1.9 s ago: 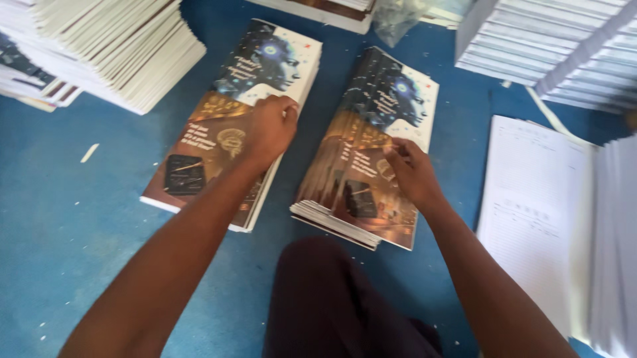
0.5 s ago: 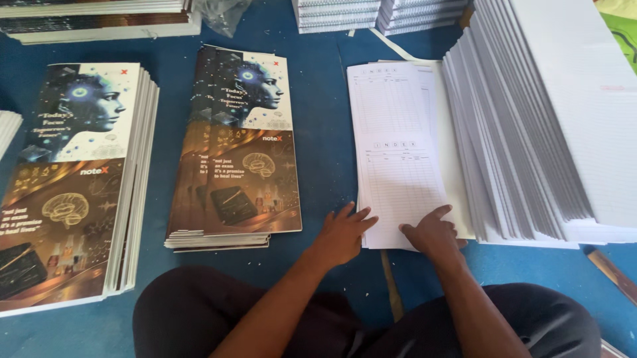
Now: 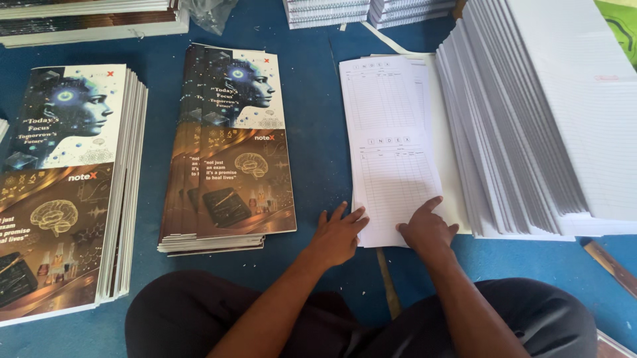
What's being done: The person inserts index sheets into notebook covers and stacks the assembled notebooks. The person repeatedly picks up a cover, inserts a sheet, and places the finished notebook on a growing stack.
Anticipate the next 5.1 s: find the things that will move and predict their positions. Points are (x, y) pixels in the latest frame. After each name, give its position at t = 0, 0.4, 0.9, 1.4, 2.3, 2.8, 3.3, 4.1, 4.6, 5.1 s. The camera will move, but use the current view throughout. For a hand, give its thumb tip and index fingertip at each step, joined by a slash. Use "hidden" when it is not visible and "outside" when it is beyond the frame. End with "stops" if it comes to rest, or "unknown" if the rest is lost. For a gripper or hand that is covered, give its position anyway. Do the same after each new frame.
white folded index sheet: (390, 151) (383, 150) (368, 145) (353, 149) (344, 150) (336, 155) (339, 158) (347, 163) stops
folded bundle of ruled pages: (579, 99) (579, 99) (579, 99) (579, 99) (579, 99) (579, 99) (579, 99) (595, 104) (587, 96) (571, 94)
left hand: (354, 238)/(366, 220) (356, 238)/(368, 218) (324, 173)/(327, 178) (315, 191)/(313, 179) (280, 180)/(276, 166) (265, 188)/(255, 181) (269, 183)/(259, 174) (297, 188)/(292, 178) stops
right hand: (398, 228)/(443, 198) (391, 222)/(422, 182) (353, 226)/(356, 181) (365, 206)/(378, 179) (361, 226)/(372, 196) (363, 224)/(371, 200) (366, 220)/(374, 198) (538, 149)/(573, 120) (570, 155)/(576, 142) (543, 130)/(552, 130)

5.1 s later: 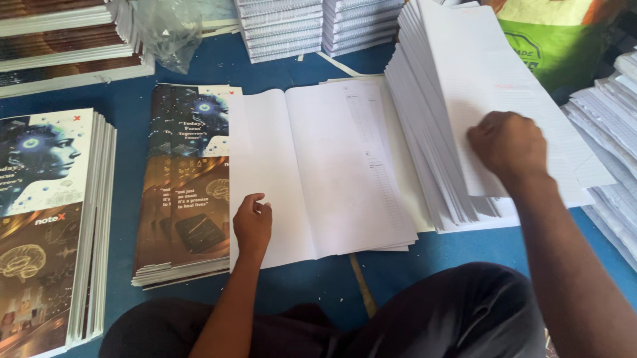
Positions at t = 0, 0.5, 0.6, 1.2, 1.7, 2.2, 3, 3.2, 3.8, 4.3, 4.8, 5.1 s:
white folded index sheet: (304, 174) (303, 174) (302, 173) (302, 172) (298, 172) (293, 171) (281, 165) (280, 170) (309, 167) (315, 164) (305, 157) (301, 158)
folded bundle of ruled pages: (495, 99) (488, 104) (487, 103) (481, 97) (391, 115) (353, 150) (331, 158) (328, 159) (343, 160) hidden hidden hidden
left hand: (268, 205)/(263, 197) (270, 206)/(265, 198) (270, 206)/(265, 197) (272, 205)/(266, 196) (258, 203)/(248, 195) (255, 218)/(223, 209) (252, 188)/(250, 168) (267, 186)/(266, 166) (293, 193)/(283, 180) (285, 194)/(269, 182) (258, 166)/(257, 158) (255, 155)/(249, 145)
right hand: (470, 132)/(480, 131) (494, 130)/(541, 134) (495, 131)/(538, 133) (518, 108)/(521, 105) (418, 129)/(416, 122) (373, 162)/(376, 152) (349, 168)/(351, 158) (346, 170)/(347, 161) (345, 176)/(344, 166) (343, 177)/(339, 167) (335, 173)/(332, 160) (336, 178)/(332, 161)

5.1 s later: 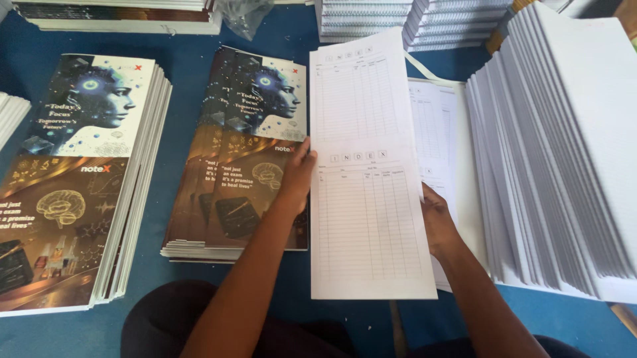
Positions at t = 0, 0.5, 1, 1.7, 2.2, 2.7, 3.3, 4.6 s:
white folded index sheet: (366, 167) (364, 167) (362, 165) (362, 165) (362, 161) (366, 166) (384, 178) (394, 200)
left hand: (315, 153)/(310, 139) (315, 155)/(310, 140) (312, 153)/(309, 138) (315, 153)/(323, 152) (326, 152)/(331, 154) (332, 147)/(338, 148) (346, 157)/(353, 157) (352, 217)/(346, 192)
right hand: (403, 199)/(401, 177) (398, 201)/(395, 179) (394, 202)/(393, 178) (394, 198)/(392, 181) (393, 201)/(388, 194) (397, 193)/(389, 201) (456, 173)/(417, 184) (417, 201)/(421, 203)

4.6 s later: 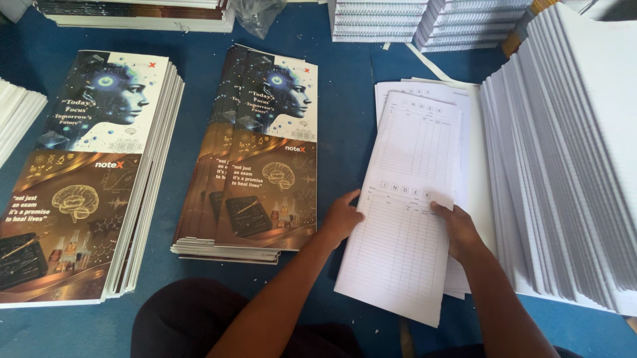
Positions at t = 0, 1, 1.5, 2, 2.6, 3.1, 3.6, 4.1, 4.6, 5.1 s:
white folded index sheet: (406, 202) (412, 204) (423, 202) (421, 204) (422, 205) (434, 205) (457, 205) (435, 204) (439, 220) (471, 148)
printed noteX notebook cover: (273, 145) (273, 145) (275, 148) (278, 153) (277, 148) (310, 159) (343, 170) (359, 178) (395, 197) (404, 196)
left hand: (362, 218)/(357, 193) (369, 221)/(363, 194) (327, 210)/(300, 180) (319, 201)/(318, 185) (318, 207)/(311, 171) (340, 215)/(333, 176) (374, 236)/(365, 193) (374, 238)/(386, 202) (408, 263)/(433, 230) (409, 226)/(411, 198)
right hand: (430, 205)/(434, 206) (437, 197)/(444, 194) (451, 197)/(455, 193) (449, 200)/(454, 196) (450, 201)/(454, 196) (460, 200)/(464, 192) (484, 197)/(493, 189) (457, 197)/(461, 188) (437, 198)/(436, 188) (447, 192)/(441, 187)

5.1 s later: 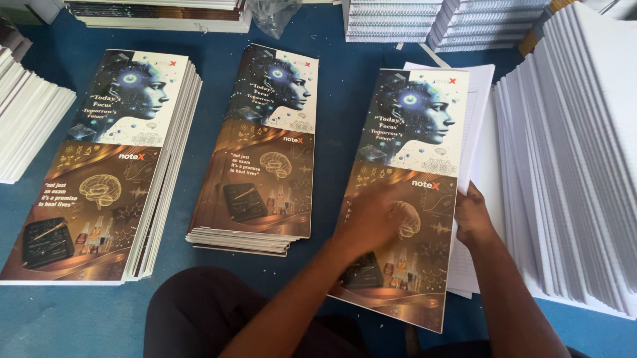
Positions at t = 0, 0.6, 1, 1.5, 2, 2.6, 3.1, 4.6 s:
printed noteX notebook cover: (406, 184) (401, 178) (407, 178) (410, 173) (413, 173) (411, 172) (412, 173) (421, 185)
left hand: (409, 210)/(412, 184) (350, 165)/(343, 144) (355, 166)/(349, 145) (356, 165)/(349, 143) (356, 165)/(348, 144) (358, 165)/(348, 142) (360, 165)/(347, 142) (372, 214)/(367, 191)
right hand: (449, 182)/(445, 178) (442, 185)/(439, 169) (444, 191)/(441, 174) (444, 191)/(442, 182) (444, 193)/(443, 189) (444, 191)/(440, 185) (441, 196)/(438, 189) (453, 193)/(463, 171)

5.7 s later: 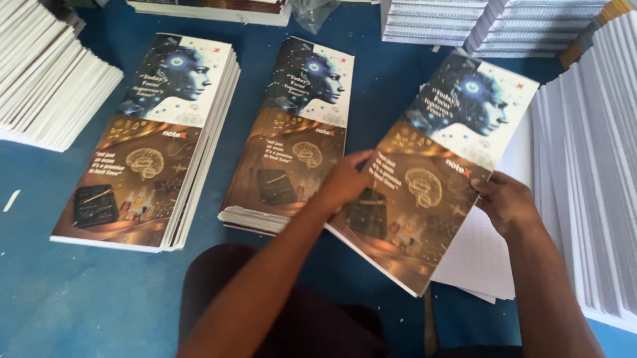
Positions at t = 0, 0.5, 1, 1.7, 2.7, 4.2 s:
printed noteX notebook cover: (436, 159) (280, 106) (108, 107) (105, 135) (121, 136) (102, 143)
left hand: (373, 180)/(376, 152) (234, 131)/(241, 98) (89, 153)/(88, 119) (81, 181)/(79, 157) (101, 167)/(101, 176) (238, 137)/(248, 130)
right hand: (477, 182)/(473, 175) (351, 113)/(349, 109) (211, 116)/(208, 102) (184, 144)/(183, 134) (177, 149)/(183, 139) (358, 187)/(374, 158)

